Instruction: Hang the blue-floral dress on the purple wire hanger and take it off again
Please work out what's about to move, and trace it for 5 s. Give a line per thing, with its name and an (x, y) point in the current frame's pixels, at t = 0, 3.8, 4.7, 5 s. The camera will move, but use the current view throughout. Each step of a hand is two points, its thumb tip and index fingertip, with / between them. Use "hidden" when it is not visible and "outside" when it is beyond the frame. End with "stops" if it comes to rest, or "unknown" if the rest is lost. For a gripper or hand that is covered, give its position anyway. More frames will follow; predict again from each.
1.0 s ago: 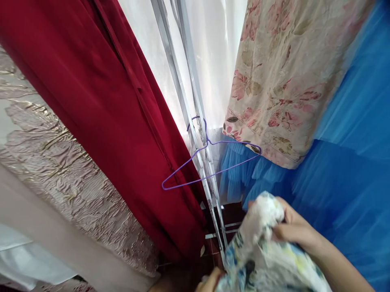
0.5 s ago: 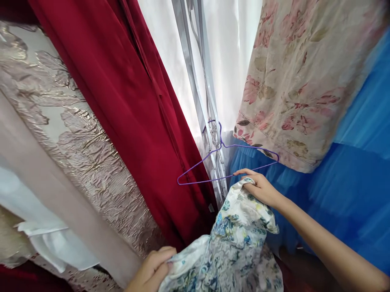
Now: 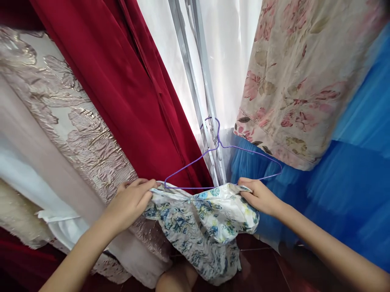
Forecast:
blue-floral white dress: (201, 227) (204, 225) (203, 218) (202, 212)
purple wire hanger: (221, 164) (208, 166) stops
right hand: (243, 193)/(249, 198) (244, 250)/(240, 239) (231, 244)/(236, 260) (226, 253)/(230, 269)

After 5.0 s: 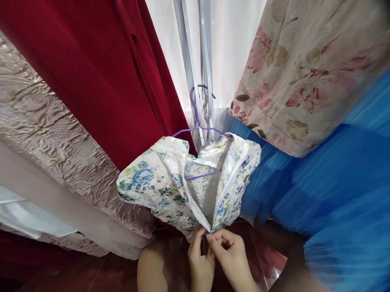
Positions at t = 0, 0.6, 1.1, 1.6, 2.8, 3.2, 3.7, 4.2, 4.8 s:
blue-floral white dress: (186, 195) (189, 191) (186, 188) (194, 191) (222, 244) (241, 245) (253, 208) (215, 196) (199, 190)
left hand: (210, 238)/(207, 231) (208, 237)/(206, 245) (192, 213)/(194, 208) (195, 144)/(197, 145) (217, 222)/(221, 220) (221, 263)/(215, 242) (244, 245)/(234, 217) (159, 212)/(163, 214) (156, 135)/(151, 123)
right hand: (208, 234)/(210, 248) (197, 163)/(196, 176) (203, 153)/(200, 160) (199, 156)/(201, 165) (211, 261)/(204, 230) (249, 211)/(256, 221) (259, 135)/(257, 142) (246, 138)/(241, 140) (243, 146)/(239, 148)

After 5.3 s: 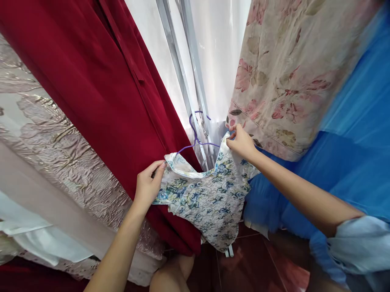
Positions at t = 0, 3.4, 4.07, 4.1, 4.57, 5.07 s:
blue-floral white dress: (207, 195) (207, 213) (212, 200) (212, 200) (210, 203) (212, 200)
purple wire hanger: (199, 157) (212, 154) stops
left hand: (166, 167)/(168, 164) (181, 249)/(179, 243) (226, 243)/(229, 251) (225, 243)/(228, 253) (237, 249)/(240, 259) (224, 237)/(227, 240)
right hand: (228, 141)/(230, 135) (236, 228)/(242, 239) (225, 237)/(229, 256) (225, 236)/(228, 256) (218, 185)/(217, 199) (215, 160)/(211, 170)

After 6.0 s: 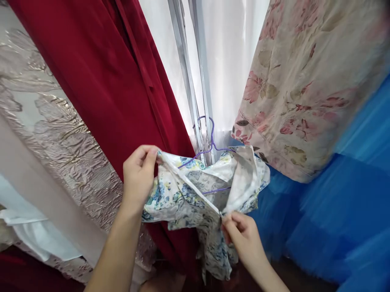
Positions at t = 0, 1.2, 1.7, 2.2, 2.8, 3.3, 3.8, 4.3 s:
blue-floral white dress: (207, 207) (263, 245) (250, 265) (214, 249) (193, 221) (199, 228) (209, 226) (221, 219)
left hand: (157, 152)/(161, 155) (257, 260)/(263, 272) unknown
right hand: (222, 215)/(226, 233) outside/(241, 261) (255, 250)/(248, 243) (235, 188)/(232, 192) (238, 201)/(246, 210) (234, 208)/(241, 217) (257, 206)/(253, 199) (275, 176)/(267, 171)

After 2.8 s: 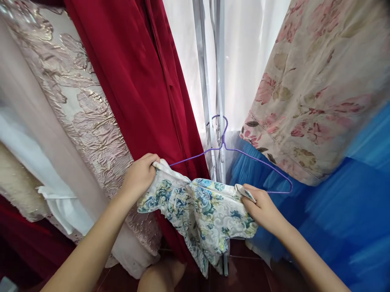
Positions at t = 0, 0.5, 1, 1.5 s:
blue-floral white dress: (201, 211) (206, 218) (217, 216) (228, 212)
left hand: (151, 168)/(160, 167) (158, 158)/(166, 158) (186, 154)/(186, 161) (194, 164)/(186, 175)
right hand: (244, 198)/(251, 206) (240, 204)/(246, 211) (262, 203)/(259, 195) (282, 176)/(274, 172)

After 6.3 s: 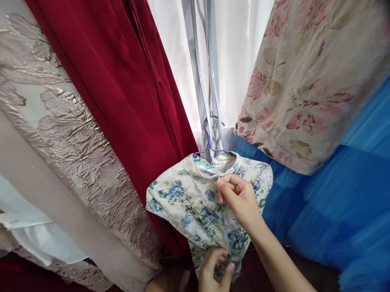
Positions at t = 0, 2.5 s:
blue-floral white dress: (206, 211) (259, 261)
right hand: (217, 179)/(218, 189) (267, 224)/(278, 229)

